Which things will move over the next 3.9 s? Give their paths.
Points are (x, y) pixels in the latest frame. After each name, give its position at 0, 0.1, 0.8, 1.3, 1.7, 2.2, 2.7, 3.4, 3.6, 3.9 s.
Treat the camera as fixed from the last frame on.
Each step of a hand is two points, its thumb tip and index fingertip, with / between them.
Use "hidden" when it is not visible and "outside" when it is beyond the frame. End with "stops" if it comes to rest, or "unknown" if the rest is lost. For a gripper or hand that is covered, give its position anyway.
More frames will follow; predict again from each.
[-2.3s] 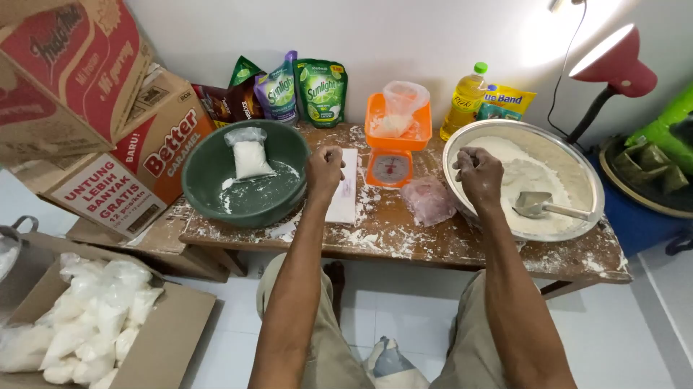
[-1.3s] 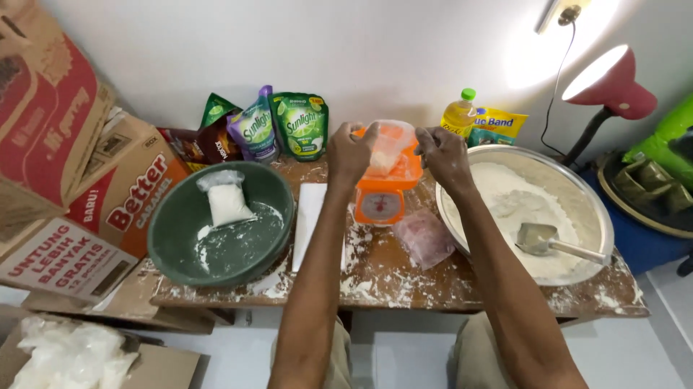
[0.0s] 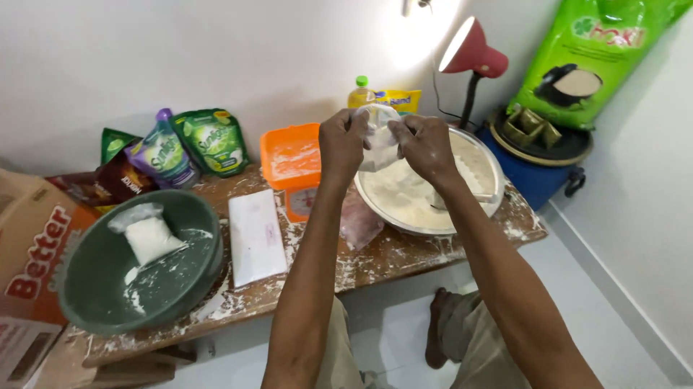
clear plastic bag of flour: (378, 138) (392, 150) (424, 178) (411, 185) (422, 182) (422, 184) (421, 185) (428, 185) stops
metal scoop: (446, 201) (446, 201) (461, 196) (455, 194) (491, 185) (480, 182) (466, 177) (497, 178) (490, 184) (470, 186)
left hand: (364, 114)/(369, 119) (382, 122)/(386, 131) (414, 152)/(414, 158) (401, 160)/(403, 166) (410, 157)/(412, 163) (412, 161)/(413, 166) (412, 161)/(412, 167) (419, 162)/(419, 163) (421, 163)/(421, 163) (429, 162)/(428, 162)
right hand: (394, 124)/(393, 144) (409, 138)/(409, 156) (468, 185)/(478, 185) (475, 198)/(474, 208) (521, 199)/(514, 208) (490, 192)/(496, 199) (477, 191)/(484, 195) (514, 188)/(518, 185) (509, 194)/(511, 189) (486, 198)/(491, 191)

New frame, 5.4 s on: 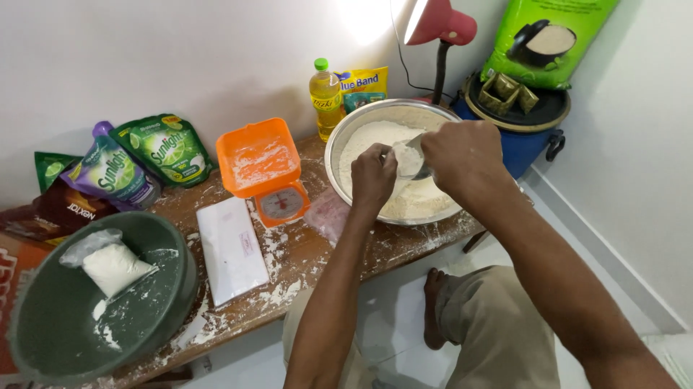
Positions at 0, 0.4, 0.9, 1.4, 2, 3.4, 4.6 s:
clear plastic bag of flour: (403, 168) (400, 163) (408, 160) (396, 152) (402, 151) (284, 132) (241, 143)
metal scoop: (418, 158) (419, 150) (447, 164) (428, 178) stops
left hand: (390, 152)/(393, 150) (387, 152)/(390, 151) (383, 142)/(385, 145) (376, 133)/(379, 138) (384, 135)/(388, 139) (250, 96)/(255, 98) (190, 147)/(183, 146)
right hand: (443, 153)/(445, 165) (446, 142)/(446, 155) (468, 162)/(467, 170) (433, 148)/(440, 158) (415, 129)/(413, 138) (304, 96)/(307, 111) (275, 123)/(278, 148)

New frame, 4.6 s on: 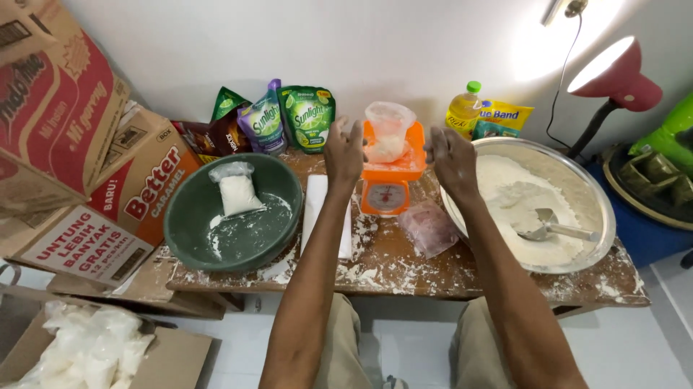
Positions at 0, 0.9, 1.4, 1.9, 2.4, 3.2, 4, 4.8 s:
clear plastic bag of flour: (387, 133) (387, 133) (387, 133) (387, 133) (390, 130) (412, 119) (494, 175) (535, 194)
left hand: (359, 123)/(346, 120) (330, 181)/(334, 184) (350, 183)/(354, 187) (366, 123)/(352, 119) (381, 111)/(374, 117) (397, 100)/(404, 97) (482, 144)/(483, 151) (530, 164)/(527, 173)
right hand: (435, 127)/(425, 148) (434, 173)/(432, 171) (427, 174)/(424, 174) (420, 131)/(416, 139) (404, 113)/(405, 121) (429, 104)/(425, 107) (520, 160)/(511, 179) (571, 198)/(584, 206)

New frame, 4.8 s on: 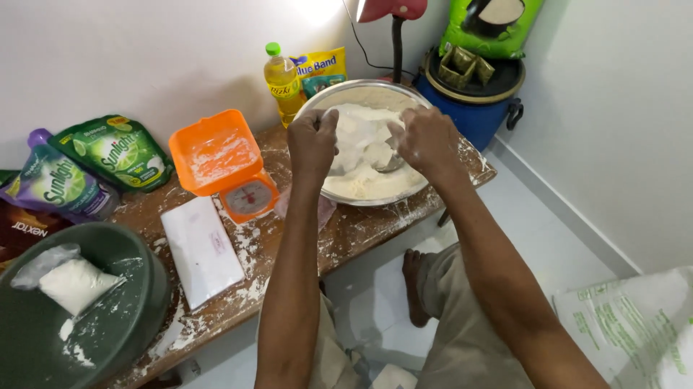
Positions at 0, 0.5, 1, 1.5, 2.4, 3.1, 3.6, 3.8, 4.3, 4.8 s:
clear plastic bag of flour: (352, 138) (338, 146) (338, 146) (337, 143) (356, 164) (359, 162) (364, 162) (368, 164) (362, 159) (359, 160)
metal scoop: (394, 160) (390, 160) (408, 161) (390, 172) (403, 156) (411, 143) (392, 150) (388, 153) (369, 146) (359, 146)
left hand: (334, 111)/(338, 120) (320, 119)/(325, 126) (324, 120)/(328, 128) (314, 117)/(320, 121) (351, 144)/(349, 147) (351, 135)/(349, 143) (356, 142)/(356, 142) (360, 143)/(360, 142) (351, 142)/(351, 139) (349, 146)/(349, 145)
right hand: (389, 124)/(404, 125) (403, 158)/(405, 166) (436, 164)/(440, 169) (407, 179)/(414, 180) (419, 160)/(424, 162) (442, 153)/(445, 144) (418, 159)/(420, 154) (411, 162)/(414, 157) (395, 147)/(397, 144) (401, 138)/(407, 140)

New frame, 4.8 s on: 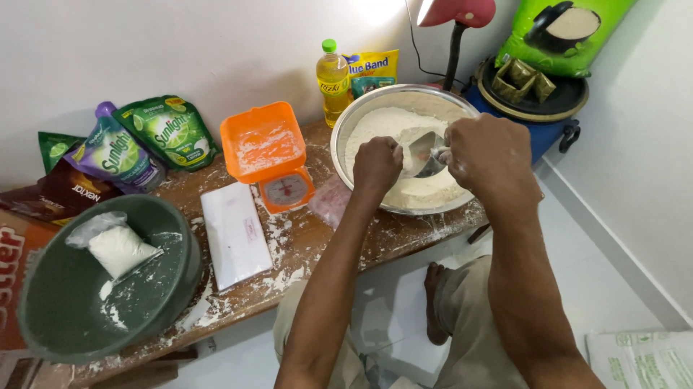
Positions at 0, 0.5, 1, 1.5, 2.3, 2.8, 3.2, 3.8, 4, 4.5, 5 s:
clear plastic bag of flour: (404, 165) (402, 159) (395, 150) (405, 143) (402, 146) (406, 142) (409, 144) (411, 141) (411, 137) (378, 135) (296, 114)
metal scoop: (426, 155) (465, 141) (439, 168) (450, 165) stops
left hand: (396, 150)/(396, 149) (389, 140)/(392, 147) (387, 122)/(389, 125) (396, 113)/(401, 116) (395, 114)/(397, 115) (393, 125)/(390, 136) (387, 119)/(394, 127) (400, 122)/(399, 123) (396, 120)/(395, 123) (359, 104)/(361, 109) (260, 82)/(269, 91)
right hand: (457, 149)/(462, 151) (489, 145)/(499, 140) (449, 167)/(454, 165) (422, 160)/(413, 131) (411, 132)/(408, 141) (419, 121)/(415, 134) (438, 125)/(433, 135) (424, 116)/(426, 127) (424, 112)/(430, 120) (393, 99)/(399, 109) (305, 70)/(315, 78)

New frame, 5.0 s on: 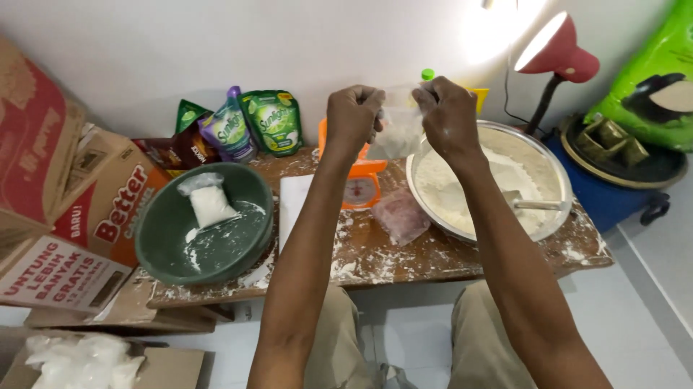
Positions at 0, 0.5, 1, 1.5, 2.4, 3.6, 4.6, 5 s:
clear plastic bag of flour: (398, 123) (350, 127) (347, 131) (348, 131) (348, 131) (348, 131) (355, 114) (373, 110)
left hand: (381, 92)/(385, 100) (332, 107)/(336, 115) (328, 104)/(326, 117) (305, 125)/(312, 132) (301, 172)/(310, 179) (320, 118)/(318, 123) (338, 101)/(342, 101) (353, 94)/(358, 93)
right hand: (417, 89)/(422, 98) (363, 103)/(364, 110) (354, 106)/(361, 117) (384, 132)/(383, 129) (405, 173)/(412, 162) (381, 131)/(379, 139) (366, 104)/(368, 126) (386, 96)/(381, 111)

